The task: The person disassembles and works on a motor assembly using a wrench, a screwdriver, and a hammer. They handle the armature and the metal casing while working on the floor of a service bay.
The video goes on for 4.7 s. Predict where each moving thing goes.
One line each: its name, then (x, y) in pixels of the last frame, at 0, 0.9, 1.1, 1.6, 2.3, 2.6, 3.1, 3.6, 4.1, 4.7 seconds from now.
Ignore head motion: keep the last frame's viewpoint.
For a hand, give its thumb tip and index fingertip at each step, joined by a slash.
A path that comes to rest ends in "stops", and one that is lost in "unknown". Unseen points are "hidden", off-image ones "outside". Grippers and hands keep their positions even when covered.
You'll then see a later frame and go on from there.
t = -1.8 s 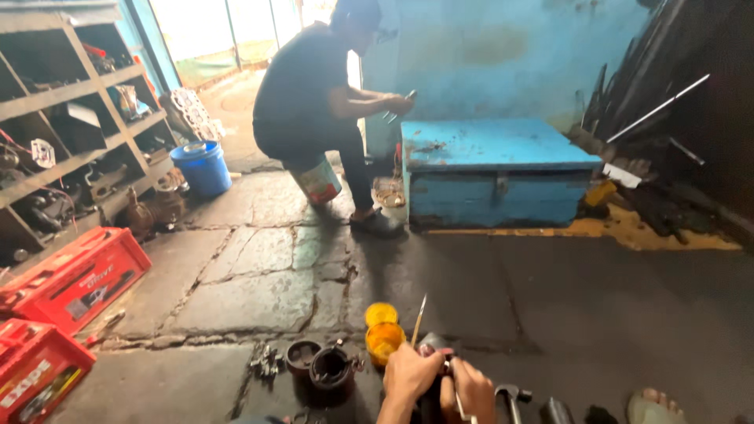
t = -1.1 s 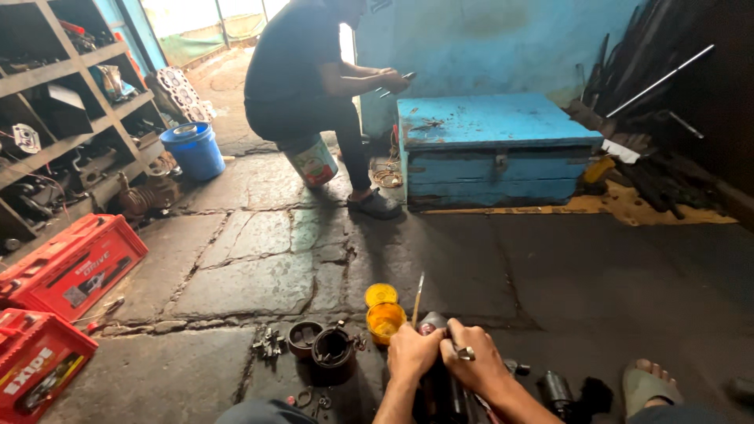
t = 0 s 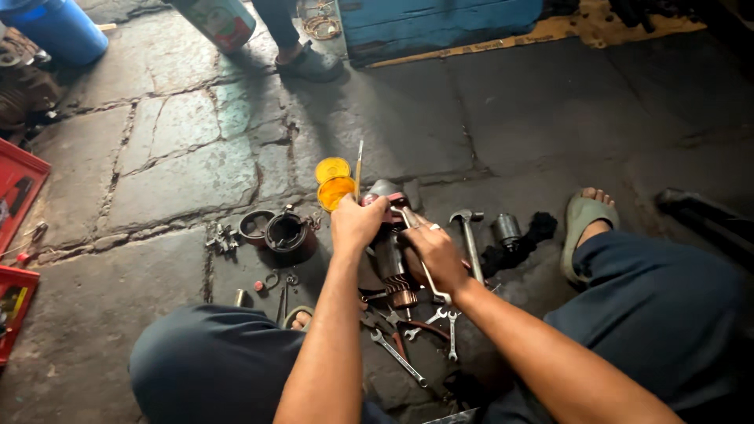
long offset ring wrench: (422, 257) (413, 253) (411, 251) (406, 255) (407, 251) (409, 248) (409, 249) (404, 238) (405, 221) (384, 172)
right hand: (408, 251)/(406, 234) (401, 244)/(401, 232) (398, 243)/(400, 232) (394, 250)/(389, 220) (383, 232)/(395, 216) (389, 223)/(397, 209) (391, 219)/(395, 211) (392, 206)/(394, 204) (389, 192)/(392, 202) (375, 171)/(388, 188)

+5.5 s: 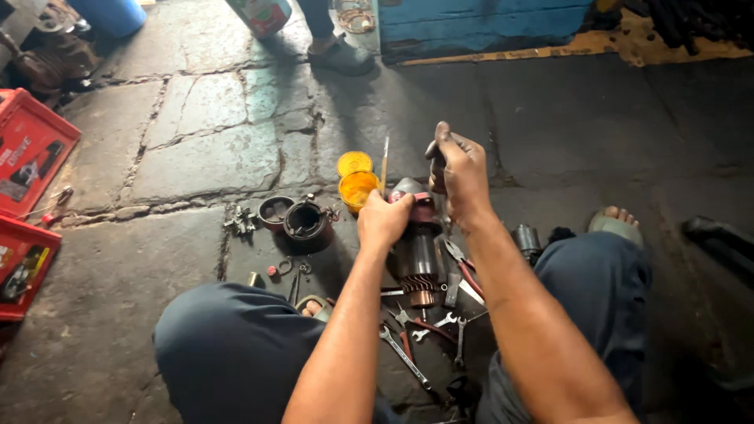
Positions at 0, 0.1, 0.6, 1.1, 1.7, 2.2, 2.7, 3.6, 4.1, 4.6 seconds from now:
long offset ring wrench: (443, 194) (456, 224) (458, 233) (463, 230) (476, 190) (505, 181) (473, 187) (451, 188) (434, 201) (413, 217)
left hand: (410, 195)/(383, 198) (408, 196)/(382, 199) (411, 202)/(387, 203) (410, 211)/(391, 213) (412, 204)/(392, 206) (414, 197)/(390, 200) (411, 196)/(390, 201) (412, 196)/(391, 201) (410, 196)/(387, 201) (407, 200)/(385, 201)
right hand: (442, 124)/(432, 156) (455, 122)/(443, 155) (473, 279)/(476, 284) (440, 270)/(456, 270) (464, 208)/(458, 217) (529, 139)/(511, 137) (460, 154)/(449, 143) (442, 172)/(430, 148) (440, 229)/(414, 192) (400, 221)/(397, 205)

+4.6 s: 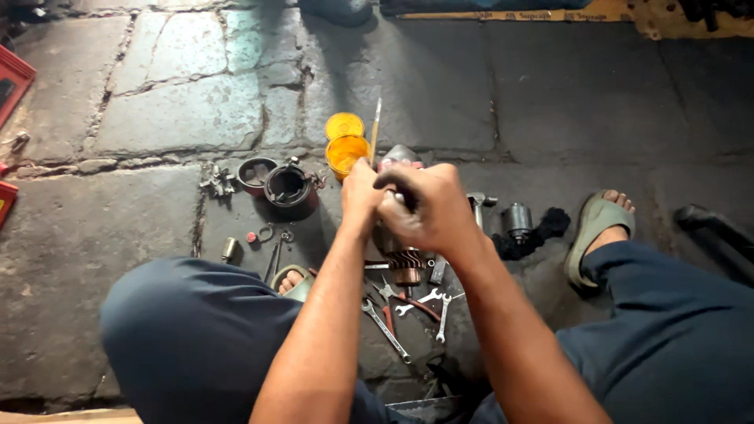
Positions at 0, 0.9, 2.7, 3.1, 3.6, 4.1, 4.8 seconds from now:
motor armature with red and grey housing: (402, 224) (406, 205) hidden (398, 224) (392, 223) (395, 203) (395, 228)
long offset ring wrench: (398, 198) (398, 202) hidden hidden hidden hidden (499, 155)
screwdriver with green handle and yellow shaft: (372, 148) (376, 152) hidden (367, 165) (360, 168) (359, 161) (358, 148)
left hand: (397, 171)/(373, 170) (402, 170)/(376, 175) (391, 180)/(380, 169) (407, 181)/(374, 190) (401, 195)/(368, 187) (406, 166)/(383, 164) (387, 159)/(388, 173)
right hand: (386, 195)/(384, 178) (374, 225)/(384, 237) (385, 113)/(388, 129) (397, 103)/(403, 126) unknown

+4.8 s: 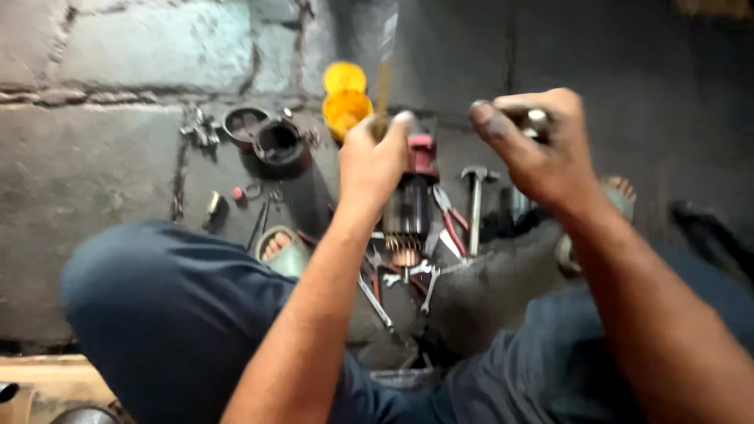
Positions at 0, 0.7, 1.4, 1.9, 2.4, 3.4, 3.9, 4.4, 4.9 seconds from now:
motor armature with red and grey housing: (409, 194) (421, 172) (421, 172) (418, 176) (415, 179) stops
long offset ring wrench: (533, 124) (462, 212) (462, 212) (459, 216) stops
screwdriver with green handle and yellow shaft: (383, 100) (475, 149) (460, 214) (448, 223) stops
left hand: (410, 116)/(407, 133) (486, 157)/(489, 170) (462, 102)/(445, 96) (423, 116)/(412, 116) (425, 117)/(409, 126) (398, 111)/(405, 123) (407, 113)/(413, 133) stops
right hand: (492, 94)/(512, 148) (567, 161)/(546, 169) (455, 221)/(465, 212) (449, 184)/(449, 186) (450, 227)/(453, 184) (429, 255)/(422, 218) (443, 234)/(423, 202) (447, 262)/(425, 197) (436, 285)/(426, 249)

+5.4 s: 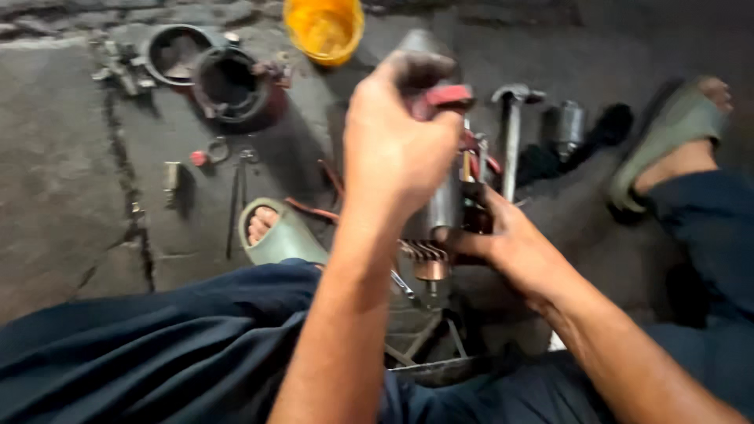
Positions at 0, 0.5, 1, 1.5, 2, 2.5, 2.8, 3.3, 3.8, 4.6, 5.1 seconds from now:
motor armature with red and grey housing: (434, 165) (439, 167) (438, 169) (431, 175) (443, 175) (442, 200) (452, 229) (454, 200) (442, 130) (437, 123) (429, 122)
left hand: (450, 106)/(442, 63) (451, 104)/(454, 66) (462, 100)/(451, 72) (449, 84)/(428, 74) (486, 178)/(477, 76) (482, 207)/(488, 101) (497, 214)/(478, 99) (459, 107)/(430, 82) (370, 44)/(360, 69) (309, 63)/(342, 64) (322, 104)/(354, 106)
right hand: (447, 240)/(449, 192) (460, 224)/(450, 199) (463, 221)/(459, 205) (459, 224)/(450, 211) (445, 220)/(421, 215) (432, 266)/(418, 237) (448, 292)/(429, 278) (521, 209)/(459, 260) (473, 215)/(522, 99) (436, 190)/(474, 64) (407, 176)/(485, 98)

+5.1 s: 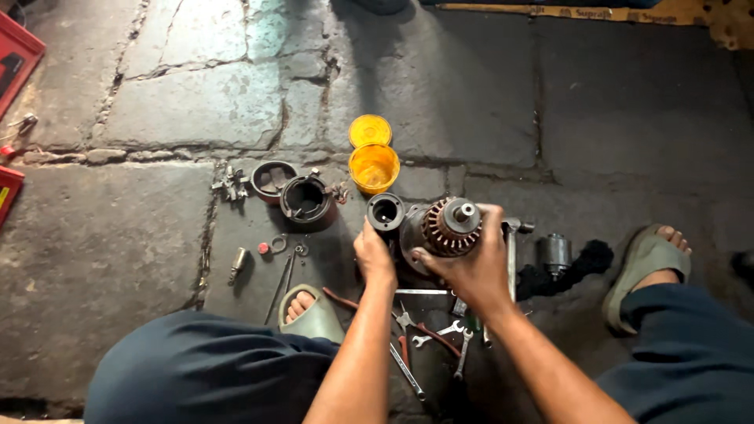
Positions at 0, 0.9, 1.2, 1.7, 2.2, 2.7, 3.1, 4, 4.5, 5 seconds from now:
round red motor end cap: (273, 180) (273, 180) (266, 184) (248, 185) (243, 193) (226, 195) (219, 191) (597, 156) (484, 209) (496, 196)
small curved metal piece: (277, 179) (277, 179) (277, 179) (269, 187) (262, 194) (273, 197) (281, 200) stops
left hand: (365, 217)/(386, 221) (294, 216)/(303, 229) (251, 195)/(251, 204) (249, 199)/(233, 193) (234, 202)/(220, 195) (207, 209)/(196, 206) (204, 206)/(194, 205) (562, 175)/(544, 125) (464, 171)/(451, 138) (465, 136)/(470, 137)
right hand: (416, 255)/(461, 213) (437, 277)/(471, 201) (463, 322)/(488, 247) (487, 308)/(497, 282) (483, 307)/(481, 289) (482, 307)/(481, 289) (476, 302)/(480, 282) (753, 212)/(595, 171) (473, 265)/(529, 190) (480, 260)/(548, 160)

